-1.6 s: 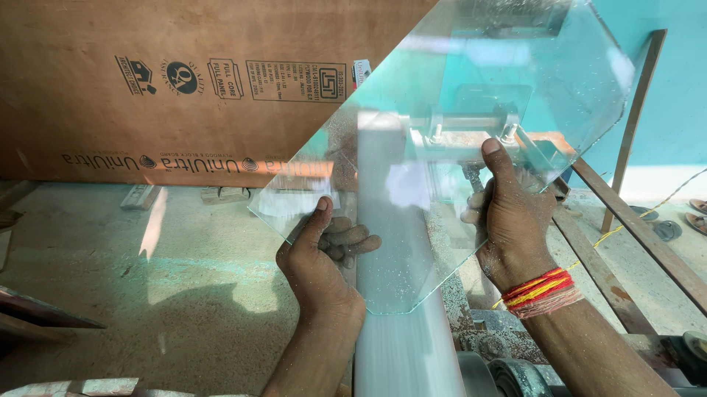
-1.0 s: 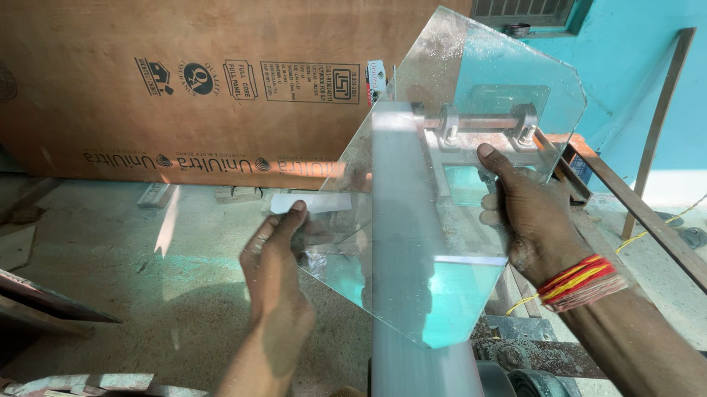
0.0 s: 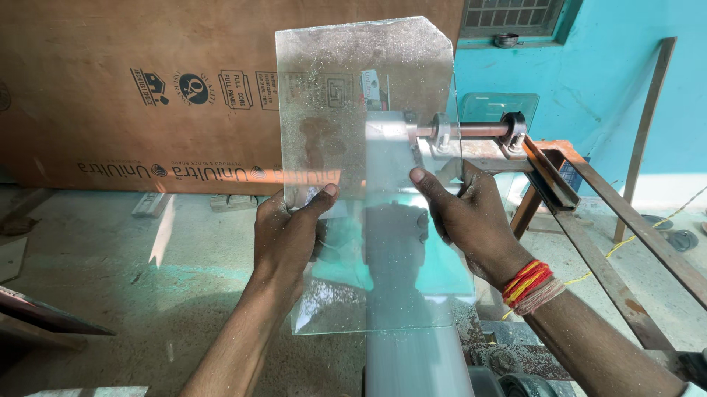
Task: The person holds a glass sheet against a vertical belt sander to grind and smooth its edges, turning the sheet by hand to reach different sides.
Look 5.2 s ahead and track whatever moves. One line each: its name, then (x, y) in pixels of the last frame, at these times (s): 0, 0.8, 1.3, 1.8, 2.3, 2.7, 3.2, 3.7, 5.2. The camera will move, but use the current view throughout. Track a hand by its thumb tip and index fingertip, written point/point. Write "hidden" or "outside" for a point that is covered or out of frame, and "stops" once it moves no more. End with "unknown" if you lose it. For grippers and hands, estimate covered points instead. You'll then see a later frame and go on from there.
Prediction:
clear glass sheet with two clipped corners: (376, 176) (364, 169) (360, 152) (357, 153) (357, 154) (360, 170) (378, 177) (413, 185) (449, 175)
left hand: (333, 192)/(329, 206) (327, 188)/(321, 195) (324, 181)/(314, 192) (320, 183)/(314, 193) (320, 181)/(314, 191) (321, 187)/(315, 200) (338, 189)/(336, 200) (375, 189)/(362, 200) (411, 182)/(395, 197)
right hand: (416, 176)/(427, 188) (422, 176)/(422, 185) (425, 171)/(423, 173) (422, 172)/(419, 171) (420, 172)/(417, 172) (420, 176)/(420, 196) (437, 176)/(438, 201) (472, 179)/(474, 207) (507, 169)/(510, 197)

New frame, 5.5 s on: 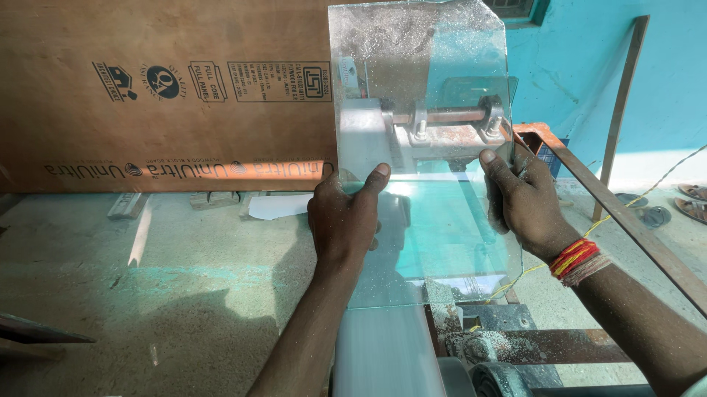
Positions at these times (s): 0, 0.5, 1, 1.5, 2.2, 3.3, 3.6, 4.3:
clear glass sheet with two clipped corners: (425, 158) (429, 145) (408, 134) (372, 135) (342, 144) (366, 197) (392, 188) (428, 142)
left hand: (386, 169)/(373, 189) (388, 166)/(374, 191) (366, 164)/(355, 182) (328, 168)/(326, 179) (299, 175)/(298, 187) (321, 196)/(316, 223) (353, 188)/(343, 213) (386, 163)/(371, 178)
right hand: (485, 154)/(491, 180) (494, 149)/(494, 172) (474, 146)/(471, 171) (439, 153)/(440, 171) (412, 155)/(409, 164) (417, 176)/(425, 207) (447, 170)/(456, 200) (497, 148)/(497, 182)

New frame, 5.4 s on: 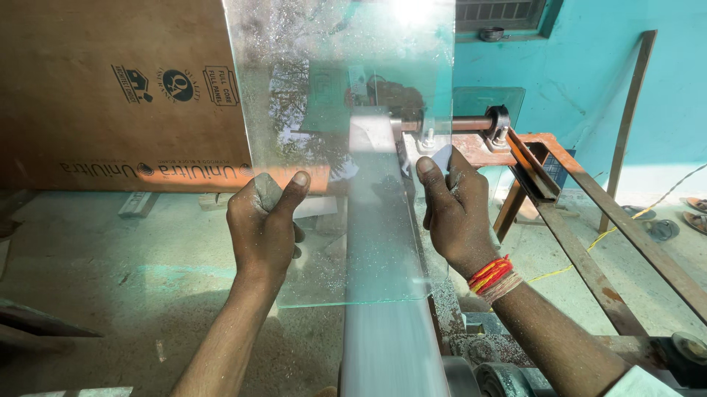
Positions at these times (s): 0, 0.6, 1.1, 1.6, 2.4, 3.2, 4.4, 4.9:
clear glass sheet with two clipped corners: (350, 135) (366, 195) (423, 191) (436, 140) (339, 132) (348, 157) (573, 89) (424, 161)
left hand: (306, 174)/(300, 198) (326, 193)/(320, 221) (387, 190)/(376, 212) (390, 171)/(374, 193) (300, 177)/(299, 191) (306, 189)/(309, 203) (489, 203)/(474, 187) (388, 155)/(311, 105)
right hand: (425, 158)/(420, 175) (421, 177)/(426, 208) (481, 179)/(485, 210) (505, 159)/(502, 183) (416, 156)/(409, 166) (421, 163)/(416, 187) (472, 185)/(483, 159) (504, 156)/(477, 157)

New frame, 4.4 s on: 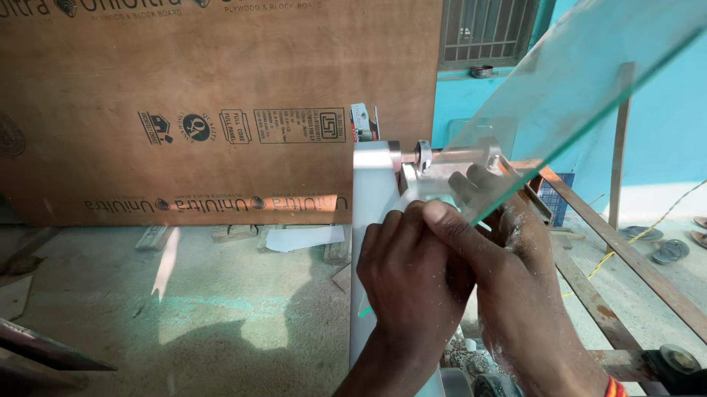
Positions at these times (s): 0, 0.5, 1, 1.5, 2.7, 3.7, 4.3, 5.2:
clear glass sheet with two clipped corners: (525, 138) (409, 198) (408, 204) (412, 202) (394, 196) (355, 197) (334, 202) (333, 180)
left hand: (464, 235)/(449, 222) (376, 194)/(307, 153) (357, 181)/(349, 211) (358, 190)/(359, 226) (341, 194)/(336, 235) (298, 196)/(306, 234) (279, 199)/(281, 241) (275, 189)/(278, 229)
right hand: (448, 219)/(459, 195) (478, 192)/(456, 193) (456, 176)/(455, 199) (467, 176)/(467, 200) (454, 171)/(452, 203) (417, 172)/(411, 201) (393, 176)/(388, 200) (399, 167)/(393, 197)

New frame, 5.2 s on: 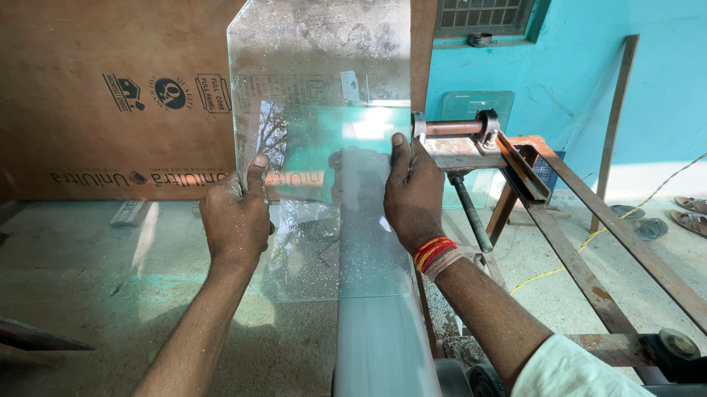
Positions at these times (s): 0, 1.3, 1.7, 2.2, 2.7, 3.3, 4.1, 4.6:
clear glass sheet with two clipped corners: (326, 149) (420, 155) (394, 192) (347, 199) (333, 186) (357, 149) (421, 166) (348, 172)
left hand: (261, 158)/(265, 202) (360, 152)/(351, 195) (340, 176)/(330, 208) (293, 186)/(295, 225) (272, 178)/(274, 220) (299, 163)/(295, 208) (367, 162)/(355, 201) (290, 168)/(290, 212)
right hand: (400, 135)/(391, 169) (496, 144)/(482, 174) (454, 158)/(448, 195) (405, 162)/(400, 195) (396, 154)/(391, 186) (437, 139)/(423, 170) (497, 148)/(486, 172) (424, 146)/(413, 169)

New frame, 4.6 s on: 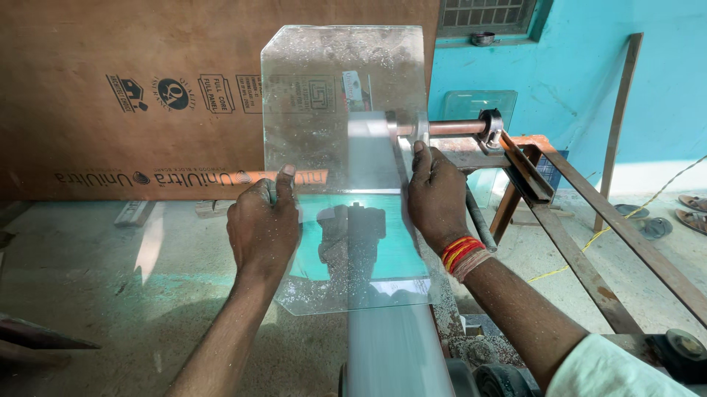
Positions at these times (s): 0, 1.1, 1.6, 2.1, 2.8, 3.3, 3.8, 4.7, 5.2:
clear glass sheet with two clipped corners: (347, 171) (332, 153) (328, 143) (322, 139) (319, 175) (327, 191) (338, 208) (318, 146) (295, 115)
left hand: (289, 167)/(289, 211) (304, 171)/(318, 184) (311, 167)/(301, 185) (312, 170)/(302, 174) (309, 181)/(308, 201) (311, 188)/(318, 208) (314, 201)/(315, 215) (296, 176)/(306, 192) (265, 178)/(299, 204)
right hand: (422, 145)/(412, 167) (416, 125)/(457, 173) (417, 131)/(455, 183) (416, 130)/(456, 179) (398, 139)/(438, 189) (391, 152)/(427, 198) (394, 169)/(428, 213) (406, 129)/(444, 162) (407, 113)/(447, 152)

